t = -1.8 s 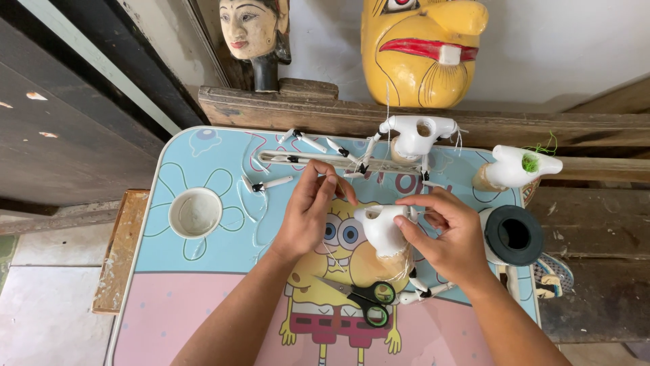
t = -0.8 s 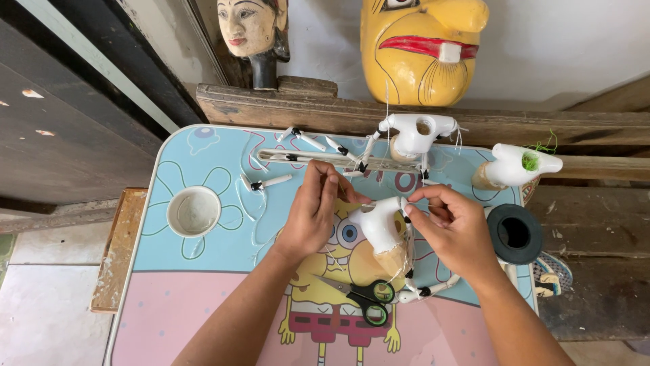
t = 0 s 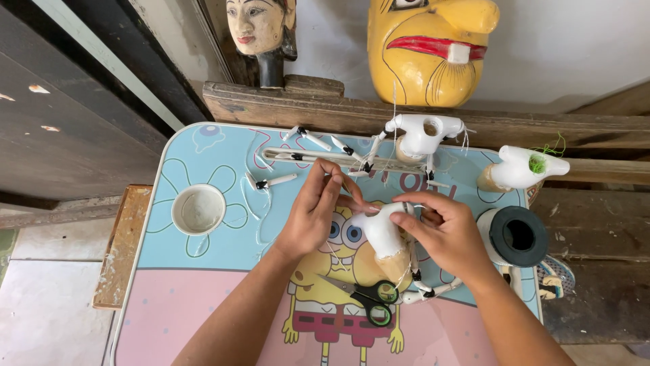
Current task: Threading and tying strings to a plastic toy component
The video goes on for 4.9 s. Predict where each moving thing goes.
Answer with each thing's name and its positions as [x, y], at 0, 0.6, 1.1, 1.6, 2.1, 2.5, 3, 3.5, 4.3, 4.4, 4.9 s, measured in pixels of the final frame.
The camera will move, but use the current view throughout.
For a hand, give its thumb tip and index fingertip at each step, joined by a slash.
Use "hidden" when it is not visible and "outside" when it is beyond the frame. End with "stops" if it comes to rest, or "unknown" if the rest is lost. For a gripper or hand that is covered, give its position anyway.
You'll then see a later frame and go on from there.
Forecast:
thin white string: [351, 195] [381, 196] [388, 191] [390, 193] [389, 196] [390, 199] [390, 199] [394, 200] [404, 197] [409, 196] [375, 202]
left hand: [334, 178]/[345, 184] [326, 171]/[335, 176] [350, 180]/[354, 183] [370, 186]/[372, 185] [369, 193]/[373, 193] [376, 206]/[377, 204] [379, 207]/[380, 206] [386, 214]/[385, 178] [386, 208]/[394, 199] [385, 206]/[395, 199] [352, 213]/[383, 187]
right hand: [398, 220]/[396, 203] [406, 206]/[404, 194] [407, 207]/[405, 195] [403, 206]/[399, 193] [402, 209]/[400, 196] [402, 211]/[400, 198] [403, 211]/[412, 187] [411, 197]/[406, 193] [444, 182]/[438, 177] [459, 177]/[454, 172] [453, 180]/[449, 166]

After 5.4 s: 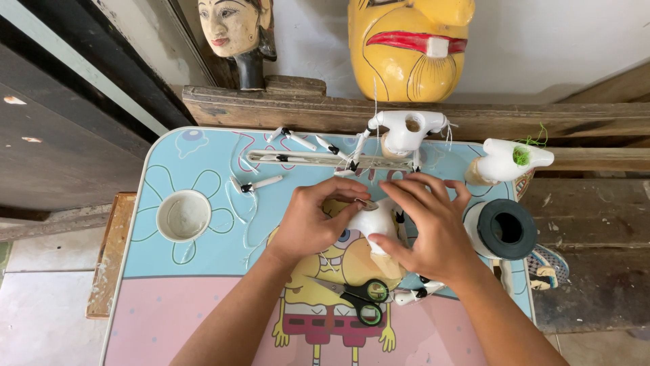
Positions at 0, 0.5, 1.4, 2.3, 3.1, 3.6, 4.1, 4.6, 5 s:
thin white string: [363, 202] [367, 201] [372, 195] [358, 208] [356, 205] [358, 207] [360, 201] [372, 191] [377, 205]
left hand: [358, 209]/[367, 191] [362, 207]/[360, 194] [368, 215]/[368, 187] [355, 213]/[353, 214] [349, 212]/[346, 213] [355, 209]/[354, 214] [356, 204]/[363, 202] [377, 215]/[374, 188] [380, 211]/[376, 206]
right hand: [370, 235]/[381, 187] [364, 262]/[371, 195] [370, 234]/[398, 190] [363, 232]/[389, 199] [356, 235]/[389, 201] [358, 233]/[392, 199] [357, 235]/[393, 200] [358, 232]/[392, 201] [361, 244]/[388, 201]

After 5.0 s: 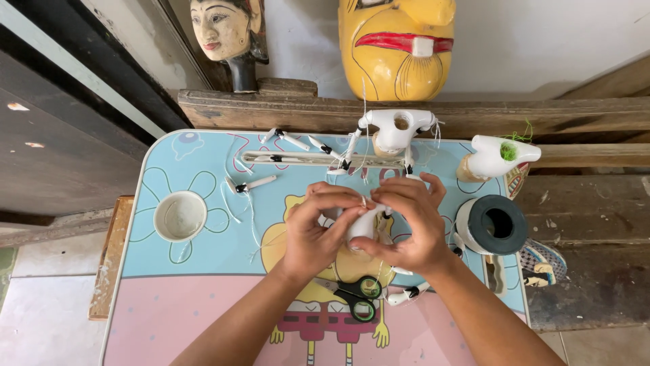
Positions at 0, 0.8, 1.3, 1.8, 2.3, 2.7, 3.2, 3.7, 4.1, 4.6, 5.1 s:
white puppet torso with wooden base and jointed arm: [364, 224] [378, 213] [384, 208] [389, 206] [383, 207] [375, 219] [374, 227] stops
thin white string: [365, 201] [379, 224] [389, 237] [385, 230] [378, 221] [374, 203] [372, 195] stops
left hand: [367, 207]/[363, 202] [377, 222]/[362, 217] [385, 230]/[387, 245] [369, 236]/[388, 229] [382, 225]/[379, 224] [370, 205]/[372, 203] [370, 203]/[368, 197] stops
right hand: [350, 241]/[376, 197] [375, 241]/[386, 203] [393, 233]/[395, 230] [387, 241]/[389, 244] [376, 227]/[379, 238] [381, 207]/[381, 208] [379, 194]/[378, 191] stops

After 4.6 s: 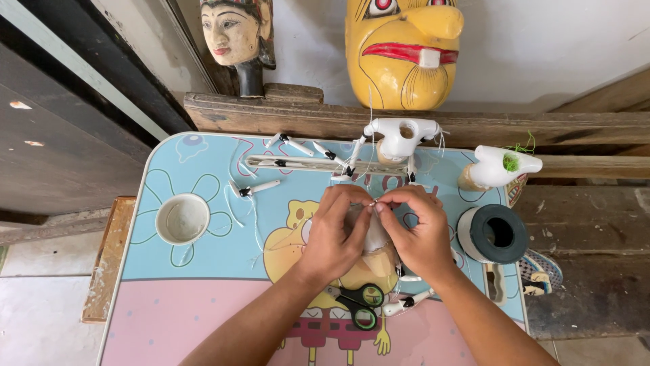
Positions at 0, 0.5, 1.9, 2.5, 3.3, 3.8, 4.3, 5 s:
left hand: [369, 208]/[371, 205] [370, 208]/[372, 203] [370, 203]/[372, 199] [375, 203]/[373, 201] [376, 209]/[376, 204] [361, 201]/[359, 188] [364, 201]/[356, 191] [360, 203]/[348, 190]
right hand: [381, 203]/[379, 202] [380, 203]/[378, 199] [382, 201]/[379, 178] [381, 203]/[382, 196] [385, 206]/[391, 202] [369, 212]/[369, 213] [373, 208]/[371, 213] [376, 202]/[373, 201]

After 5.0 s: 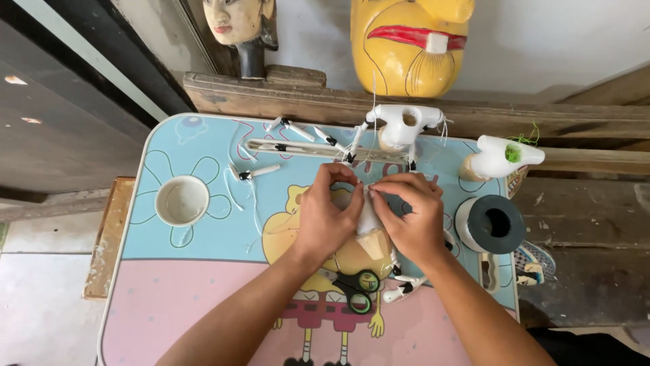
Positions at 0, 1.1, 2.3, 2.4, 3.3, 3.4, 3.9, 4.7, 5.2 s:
left hand: [359, 190]/[348, 176] [364, 187]/[359, 178] [363, 188]/[357, 177] [364, 187]/[358, 178] [363, 194]/[361, 183] [365, 193]/[360, 182] [366, 191]/[352, 179] [365, 189]/[349, 174] [371, 192]/[367, 179]
right hand: [376, 190]/[372, 189] [373, 197]/[373, 194] [374, 185]/[383, 178] [375, 184]/[378, 181] [376, 186]/[371, 187] [378, 187]/[373, 186] [380, 185]/[376, 186] [377, 187]/[374, 185] [389, 181]/[383, 180]

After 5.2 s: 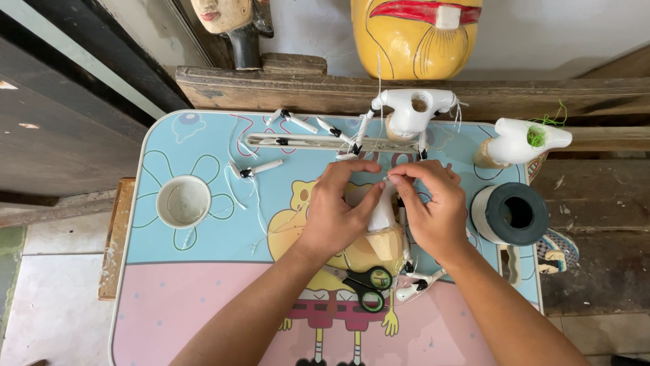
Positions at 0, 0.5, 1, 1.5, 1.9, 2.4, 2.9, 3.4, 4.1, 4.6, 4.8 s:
left hand: [380, 185]/[375, 171] [377, 185]/[379, 179] [373, 183]/[377, 177] [373, 182]/[375, 175] [371, 187]/[365, 161] [363, 190]/[371, 171] [372, 194]/[380, 171] [372, 193]/[380, 177] [376, 194]/[385, 173] [375, 201]/[385, 181] [375, 203]/[387, 182]
right hand: [398, 173]/[392, 172] [396, 177]/[389, 170] [381, 184]/[378, 185] [379, 185]/[374, 183] [411, 173]/[393, 164] [405, 187]/[402, 182] [403, 188]/[405, 180] [401, 185]/[402, 181] [394, 188]/[399, 179] [397, 193]/[393, 183] [403, 191]/[396, 182]

